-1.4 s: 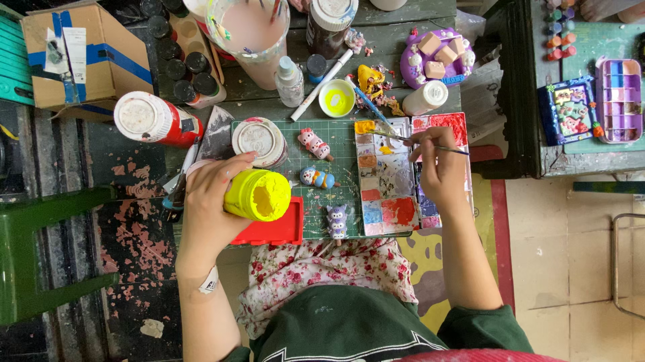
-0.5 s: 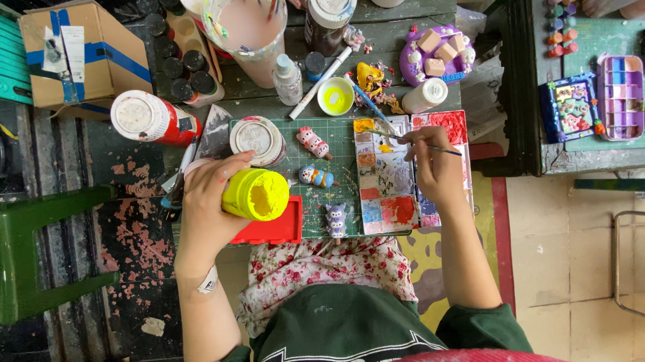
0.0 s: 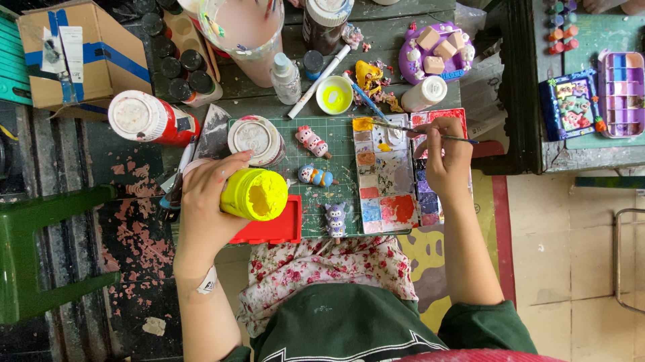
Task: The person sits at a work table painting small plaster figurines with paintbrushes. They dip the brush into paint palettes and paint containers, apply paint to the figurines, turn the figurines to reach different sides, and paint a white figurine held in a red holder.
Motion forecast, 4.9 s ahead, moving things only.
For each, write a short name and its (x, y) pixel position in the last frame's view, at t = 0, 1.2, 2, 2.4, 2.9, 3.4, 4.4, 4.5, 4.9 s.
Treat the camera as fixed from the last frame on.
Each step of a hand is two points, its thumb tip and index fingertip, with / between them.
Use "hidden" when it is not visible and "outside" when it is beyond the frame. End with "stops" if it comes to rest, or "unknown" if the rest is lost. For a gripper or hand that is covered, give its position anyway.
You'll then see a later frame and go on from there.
blue-handled paintbrush with yellow tip: (421, 132) (420, 128) (414, 219) (447, 170) (415, 137) (416, 140) (364, 211) stops
right hand: (434, 128)/(430, 128) (438, 119)/(433, 125) (441, 209)/(434, 212) (470, 163)/(462, 165) (431, 135)/(428, 135) (423, 143)/(425, 139) (382, 211)/(378, 218) (366, 213)/(369, 224) (380, 207)/(382, 213)

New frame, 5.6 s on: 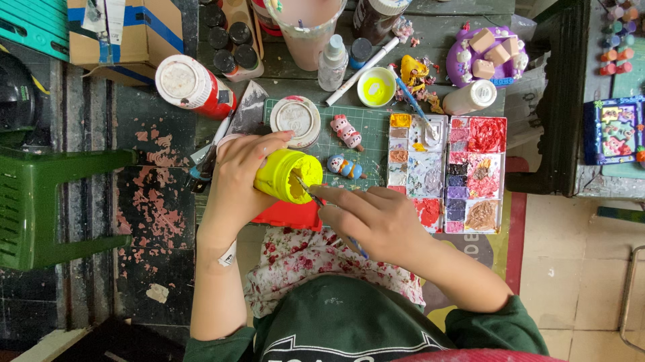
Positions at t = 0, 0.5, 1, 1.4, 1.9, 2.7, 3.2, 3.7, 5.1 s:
blue-handled paintbrush with yellow tip: (328, 211) (375, 179) (438, 173) (455, 145) (450, 146) (446, 133) (452, 131) (451, 125) (455, 123)
right hand: (336, 218)/(330, 208) (385, 178)/(387, 171) (466, 173)/(468, 168) (472, 152)/(476, 149) (460, 150)/(467, 146) (459, 131)/(461, 130) (469, 126)/(469, 127) (465, 117)/(464, 118) (465, 117)/(463, 117)

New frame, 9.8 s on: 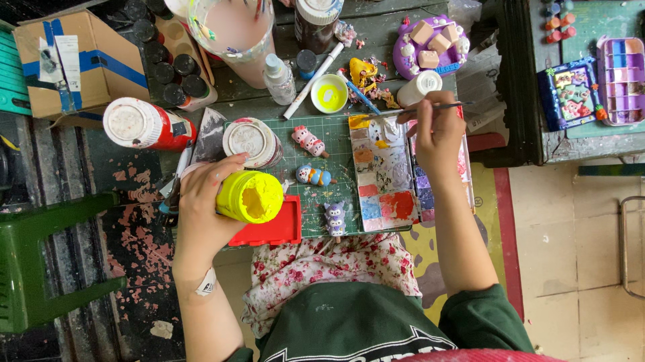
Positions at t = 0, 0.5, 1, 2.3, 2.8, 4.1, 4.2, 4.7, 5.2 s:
blue-handled paintbrush with yellow tip: (409, 112) (424, 111) (422, 109) (407, 87) (412, 79) (416, 119) (414, 121) (428, 119) (425, 133)
right hand: (424, 100)/(420, 101) (436, 102)/(431, 103) (432, 102)/(430, 102) (409, 76)/(411, 75) (414, 64)/(414, 70) (424, 116)/(423, 113) (420, 121)/(423, 114) (440, 116)/(446, 115) (452, 128)/(445, 133)

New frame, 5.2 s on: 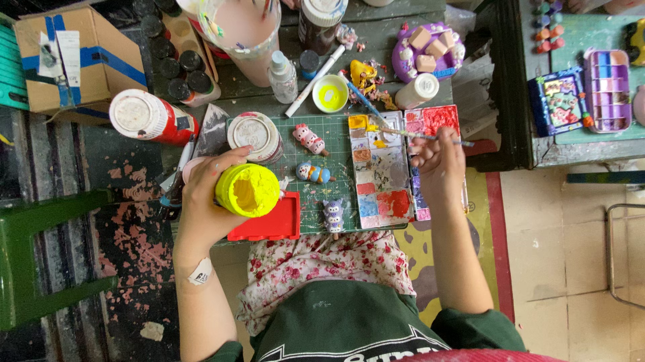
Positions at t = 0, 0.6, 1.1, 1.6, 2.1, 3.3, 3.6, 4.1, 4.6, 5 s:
neon yellow paint bottle: (245, 190) (269, 228) (268, 220) (324, 193) (353, 225) (391, 264) (395, 233) (399, 215) (399, 171) (428, 128)
white bottle lid with yellow paint inside: (330, 93) (330, 93) (340, 96) (375, 182) (395, 206) (431, 204) (435, 191) (427, 175) (427, 152) (454, 123)
blue-handled paintbrush with yellow tip: (421, 136) hidden hidden (449, 157) (434, 185) (466, 177) (452, 144) (451, 143) (491, 129) (510, 101)
left hand: (259, 199)/(241, 159) (294, 226)/(271, 190) (298, 219)/(275, 181) (330, 194)/(322, 148) (358, 231)/(371, 181) (387, 259)/(428, 227) (399, 237)/(405, 193) (401, 225)/(394, 185) (389, 173)/(396, 121) (410, 109)/(428, 87)
right hand: (447, 132)/(440, 136) (348, 132)/(376, 93) (325, 108)/(351, 74) (361, 205)/(420, 178) (387, 225)/(423, 196) (430, 225)/(449, 177) (423, 194)/(448, 170) (411, 170)/(435, 164) (414, 151)/(453, 134) (440, 117)/(472, 104)

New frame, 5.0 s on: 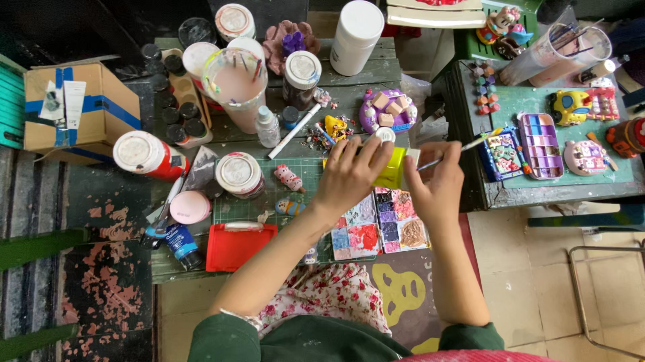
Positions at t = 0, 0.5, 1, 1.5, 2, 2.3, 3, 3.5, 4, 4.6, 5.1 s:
neon yellow paint bottle: (381, 167) (400, 79) (381, 61) (368, 66) (319, 82) stops
white bottle lid with yellow paint inside: (411, 167) (417, 94) (372, 57) (359, 56) (353, 58) stops
blue-handled paintbrush with yellow tip: (456, 151) (467, 87) (465, 106) (448, 152) (304, 167) (258, 192) (236, 210) (240, 212) (237, 212) (237, 213) (232, 216)
dark red-handled paintbrush: (256, 70) (256, 70) (256, 70) (256, 70) (256, 70) (256, 70) (297, 51) (261, 65) (266, 53) (265, 66) (272, 52)
left hand: (377, 155)/(389, 137) (381, 121)/(390, 69) (380, 86)/(354, 35) (381, 78)/(334, 40) (309, 186)/(318, 177) (260, 204)/(268, 199) (240, 221)/(246, 213) (243, 221)/(248, 213) (239, 219)/(244, 211) (239, 220)/(245, 215) (233, 222)/(241, 216)
right hand: (402, 163)/(426, 153) (397, 111)/(435, 94) (458, 128)/(434, 123) (459, 173)/(457, 160) (319, 199)/(326, 193) (299, 139)/(301, 123) (366, 9)/(359, 12) (270, 57)/(270, 44) (285, 0)/(296, 3) (270, 55)/(276, 40) outside

